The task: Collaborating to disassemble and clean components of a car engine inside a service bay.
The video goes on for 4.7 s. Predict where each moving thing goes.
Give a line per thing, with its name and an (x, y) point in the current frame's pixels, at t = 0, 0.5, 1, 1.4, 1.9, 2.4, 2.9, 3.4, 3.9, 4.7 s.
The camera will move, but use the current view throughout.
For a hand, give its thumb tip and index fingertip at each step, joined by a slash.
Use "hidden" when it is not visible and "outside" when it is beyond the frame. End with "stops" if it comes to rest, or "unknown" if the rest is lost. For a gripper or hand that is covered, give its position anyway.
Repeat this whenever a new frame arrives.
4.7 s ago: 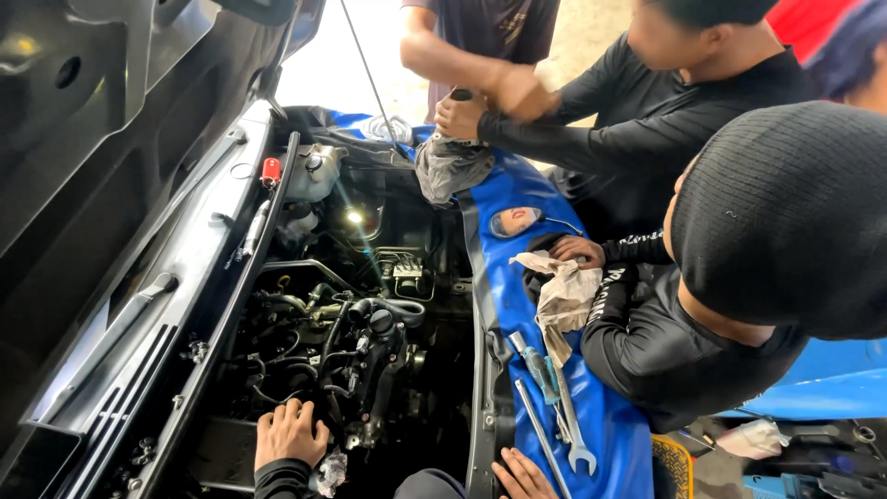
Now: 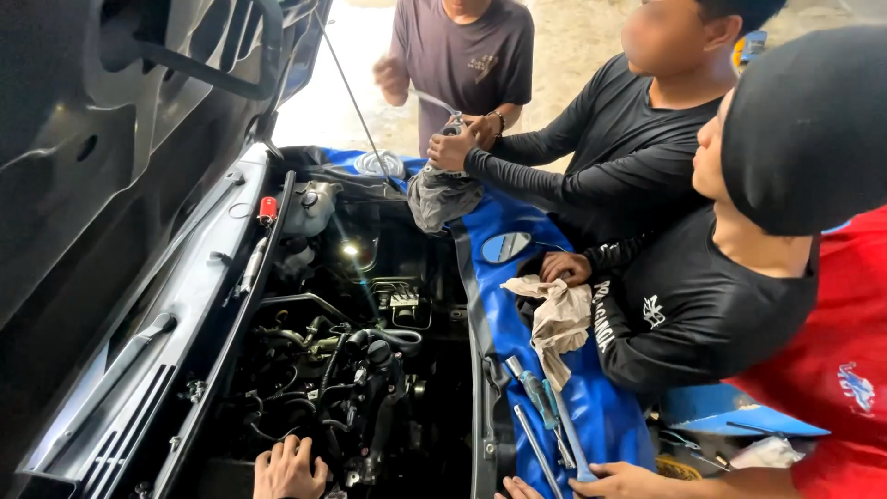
right hand: (576, 466)/(555, 476) (506, 494)/(499, 487) stops

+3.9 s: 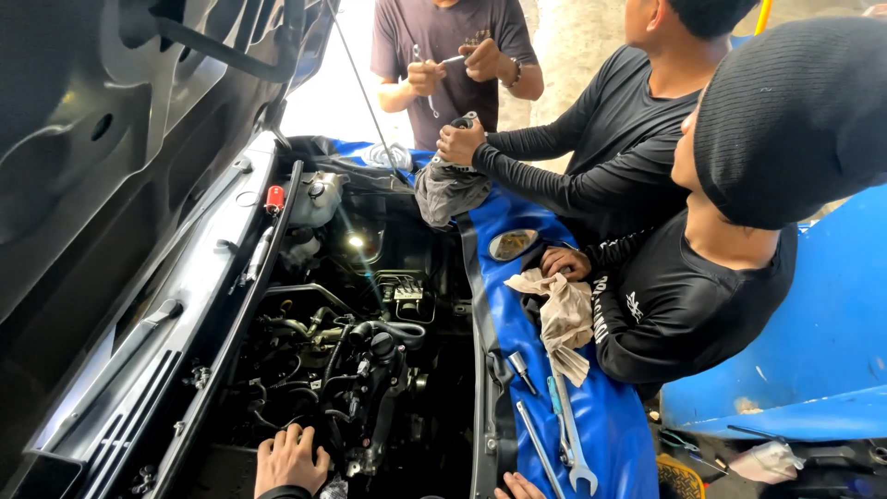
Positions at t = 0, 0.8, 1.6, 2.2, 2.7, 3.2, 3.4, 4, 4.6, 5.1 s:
right hand: (500, 494)/(498, 484) (502, 493)/(498, 483) (504, 493)/(498, 484) (504, 493)/(499, 485) (505, 492)/(499, 484) (506, 496)/(497, 484) (506, 497)/(498, 485) (511, 497)/(500, 488) outside/(503, 488) outside/(506, 488)

